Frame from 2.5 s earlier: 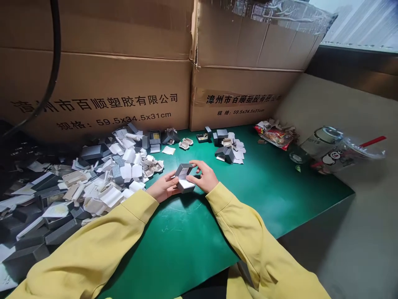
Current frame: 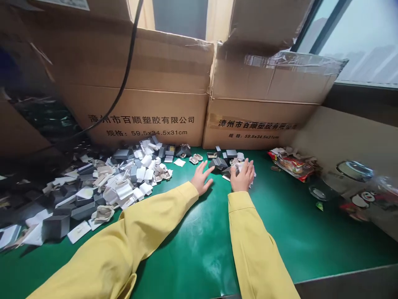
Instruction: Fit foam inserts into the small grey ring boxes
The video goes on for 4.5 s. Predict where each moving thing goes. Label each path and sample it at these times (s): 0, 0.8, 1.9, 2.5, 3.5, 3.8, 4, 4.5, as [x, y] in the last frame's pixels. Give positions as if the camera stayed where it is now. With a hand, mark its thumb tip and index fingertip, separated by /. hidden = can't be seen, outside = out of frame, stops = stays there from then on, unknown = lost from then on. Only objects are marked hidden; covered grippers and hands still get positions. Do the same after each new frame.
small grey ring box: hidden hidden [179, 189] [183, 191] [190, 193] [191, 188] [194, 189] [193, 191]
white and beige foam insert: hidden hidden [191, 183] [202, 178] [200, 180] [197, 184] [200, 183] [205, 182]
left hand: [212, 181]/[215, 169] [144, 179]/[142, 170] [179, 199]/[172, 187] [185, 207]/[181, 189] [190, 206]/[187, 180] [195, 201]/[192, 170] [194, 203]/[193, 172] [194, 205]/[196, 175]
right hand: [234, 167]/[242, 161] [199, 182]/[203, 192] [194, 183]/[196, 174] [211, 175]/[211, 169] [198, 182]/[200, 172] [197, 186]/[193, 178] [196, 187]/[192, 182] [192, 192]/[188, 194]

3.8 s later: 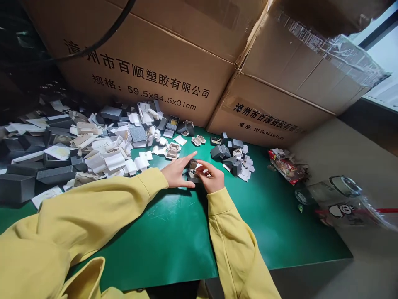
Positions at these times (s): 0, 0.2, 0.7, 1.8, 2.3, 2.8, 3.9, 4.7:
white and beige foam insert: [201, 169] [203, 169] [210, 170] stops
left hand: [195, 186]/[197, 152] [194, 187]/[198, 155] [193, 190]/[201, 159] [192, 189]/[202, 160] [192, 189]/[202, 160] [193, 190]/[201, 159] [192, 187]/[201, 158] [193, 182]/[197, 152]
right hand: [200, 171]/[197, 162] [198, 171]/[194, 165] [192, 176]/[188, 177] [195, 173]/[194, 176] [195, 174]/[196, 179] [195, 172]/[197, 176] [196, 171]/[196, 174] [193, 169]/[195, 170]

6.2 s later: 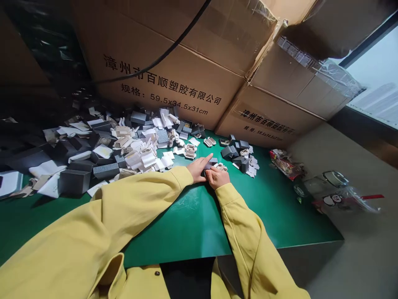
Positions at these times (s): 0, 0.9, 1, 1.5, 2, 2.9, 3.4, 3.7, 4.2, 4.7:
small grey ring box: [209, 166] [172, 166] [178, 166] [204, 157] [206, 161] [211, 169] stops
white foam insert: hidden [177, 158] [185, 162] [202, 162] [220, 161] [212, 164] [212, 164] [211, 164] [210, 168] [209, 171]
left hand: [207, 179]/[213, 155] [178, 176]/[164, 150] [184, 179]/[171, 153] [209, 162]/[198, 145] unknown
right hand: [206, 171]/[208, 177] [177, 163]/[172, 153] [184, 167]/[182, 153] [213, 168]/[211, 157] [223, 161]/[223, 160] [217, 161]/[215, 162] [218, 161]/[216, 162] [217, 161]/[215, 162] [214, 163]/[214, 165] [215, 163]/[217, 161]

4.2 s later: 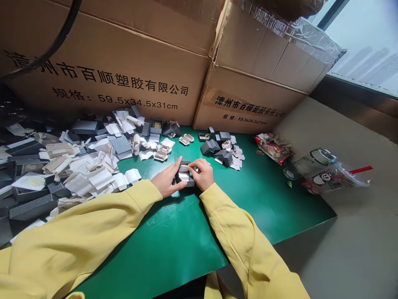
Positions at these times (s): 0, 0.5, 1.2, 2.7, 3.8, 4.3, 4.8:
small grey ring box: [185, 175] [185, 176] [185, 173] [182, 171] [184, 172] [182, 166] [180, 171]
white and beige foam insert: hidden hidden [204, 168] [192, 172] [178, 169] [182, 167] [179, 172]
left hand: [186, 182]/[181, 157] [186, 185]/[184, 158] [186, 181]/[182, 159] [184, 179]/[189, 170] [181, 179]/[179, 165] [179, 177]/[178, 161] [178, 170]/[177, 175]
right hand: [188, 166]/[188, 169] [189, 167]/[192, 163] [208, 168]/[209, 156] [191, 178]/[189, 159] [181, 179]/[187, 158] [189, 174]/[189, 162] [187, 178]/[181, 165]

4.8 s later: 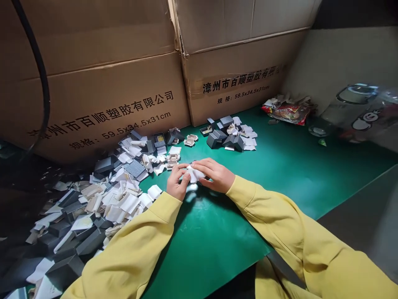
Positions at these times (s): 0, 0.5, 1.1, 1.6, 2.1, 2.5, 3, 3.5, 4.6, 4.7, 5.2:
small grey ring box: [192, 174] [192, 176] [194, 176] [194, 173] [197, 173] [200, 175] [196, 172] stops
white and beige foam insert: [194, 174] [193, 173] [193, 171] [195, 175] [204, 160] [203, 164] [202, 169] [202, 170] [200, 173] stops
left hand: [189, 174]/[191, 178] [186, 174]/[189, 178] [186, 173]/[190, 171] [188, 173]/[192, 173] [193, 176]/[190, 159] [197, 182]/[195, 165] [196, 179]/[192, 164] stops
right hand: [200, 178]/[189, 168] [197, 179]/[189, 166] [197, 178]/[191, 163] [199, 180]/[191, 168] [204, 165]/[200, 156] [203, 168]/[200, 161] [204, 175]/[199, 164] [202, 177]/[199, 165] [204, 181]/[202, 176] stops

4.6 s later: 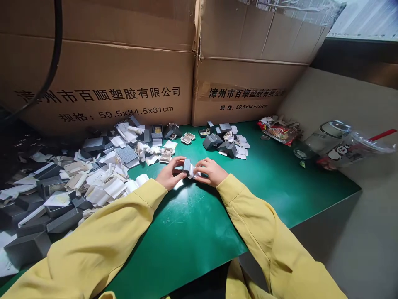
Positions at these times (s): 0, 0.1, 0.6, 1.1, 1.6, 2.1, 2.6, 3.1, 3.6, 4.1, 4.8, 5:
white and beige foam insert: [192, 171] [192, 171] [192, 172] [192, 172] [191, 173] [192, 173] [192, 173] [192, 173] [193, 173] [196, 175] stops

